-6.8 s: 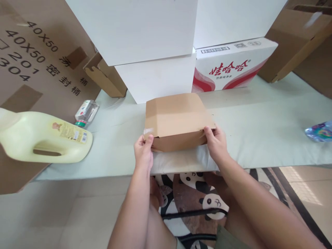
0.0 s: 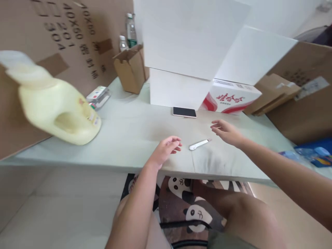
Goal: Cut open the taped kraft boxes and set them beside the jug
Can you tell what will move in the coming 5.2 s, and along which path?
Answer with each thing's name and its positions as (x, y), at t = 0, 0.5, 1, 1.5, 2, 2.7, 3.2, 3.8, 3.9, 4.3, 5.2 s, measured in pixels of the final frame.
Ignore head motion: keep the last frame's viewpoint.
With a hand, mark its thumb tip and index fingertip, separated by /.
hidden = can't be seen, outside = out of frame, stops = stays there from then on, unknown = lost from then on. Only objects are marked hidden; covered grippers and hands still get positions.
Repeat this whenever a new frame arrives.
kraft cardboard box: (130, 71) (130, 71) (131, 78) (178, 138) (198, 140) (200, 145) (200, 149) (183, 135) (182, 128) (192, 132) (179, 149)
left hand: (180, 141)/(181, 142) (164, 139)/(167, 137) (160, 130)/(162, 131) (121, 134)/(122, 125) (179, 131)/(171, 132) (178, 135)/(177, 136) (181, 134)/(175, 131) (154, 131)/(155, 126) (156, 129)/(155, 128) (181, 139)/(178, 142) (177, 136)/(175, 128)
right hand: (211, 128)/(210, 124) (136, 99)/(133, 89) (132, 81)/(134, 75) (200, 133)/(195, 127) (222, 140)/(226, 134) (227, 140)/(222, 138) (235, 146)/(224, 147) (222, 140)/(211, 136) (216, 150)/(204, 137) (218, 157)/(218, 137) (207, 147)/(204, 141)

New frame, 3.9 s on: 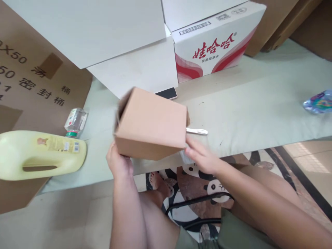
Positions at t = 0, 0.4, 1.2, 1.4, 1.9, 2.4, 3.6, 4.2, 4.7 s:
kraft cardboard box: (151, 124) (161, 127) (153, 151) (155, 151) (167, 140) (165, 143) (167, 138) (167, 139) (164, 140)
white utility knife: (197, 131) (197, 131) (186, 130) (190, 128) (223, 132) (201, 157) (187, 166) (186, 165) (233, 146)
left hand: (117, 141)/(121, 138) (146, 142)/(153, 142) (134, 145)/(134, 134) (134, 145)/(134, 134) (140, 143)/(139, 133) (141, 145)/(141, 134) (143, 143)/(141, 133) (142, 142)/(142, 132) (137, 142)/(136, 132)
right hand: (183, 148)/(172, 131) (181, 160)/(173, 134) (191, 135)/(188, 127) (195, 132)/(193, 124) (198, 151)/(198, 145) (180, 161)/(170, 155) (175, 162)/(168, 166) (176, 160)/(171, 164) (227, 136)/(224, 142)

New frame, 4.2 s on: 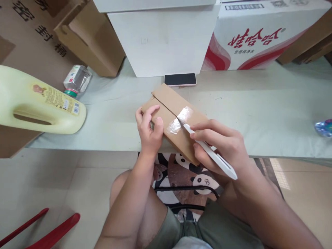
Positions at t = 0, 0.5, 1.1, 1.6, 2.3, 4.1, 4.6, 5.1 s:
kraft cardboard box: (180, 122) (177, 123) (174, 118) (171, 114) (181, 106) (173, 121) (232, 77) (329, 5)
white utility knife: (209, 149) (277, 138) (212, 115) stops
right hand: (199, 142)/(193, 145) (271, 127)/(266, 132) (199, 137)/(190, 128) (205, 126)/(206, 108) (206, 126)/(216, 103) (229, 114)/(223, 111) unknown

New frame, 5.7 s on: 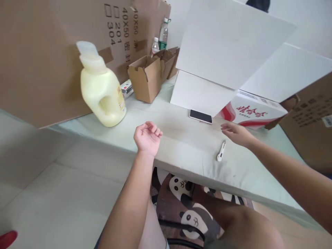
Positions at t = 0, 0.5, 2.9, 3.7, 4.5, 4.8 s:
kraft cardboard box: (145, 79) (145, 79) (183, 135) (181, 133) (186, 140) (186, 142)
left hand: (146, 124)/(150, 128) (140, 121)/(138, 132) (181, 129)/(178, 134) (179, 129)/(181, 132) (197, 137)/(187, 119) (197, 139)/(187, 119)
right hand: (223, 131)/(221, 129) (159, 105)/(155, 98) (229, 153)/(241, 138) (224, 151)/(222, 145) (244, 148)/(236, 149) (246, 148)/(236, 150)

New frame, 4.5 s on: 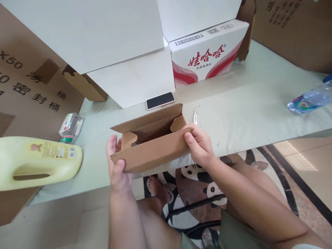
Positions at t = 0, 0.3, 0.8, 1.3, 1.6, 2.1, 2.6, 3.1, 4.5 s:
kraft cardboard box: (153, 142) (154, 144) (155, 148) stops
left hand: (121, 160)/(113, 138) (122, 163)/(115, 136) (126, 162)/(122, 141) stops

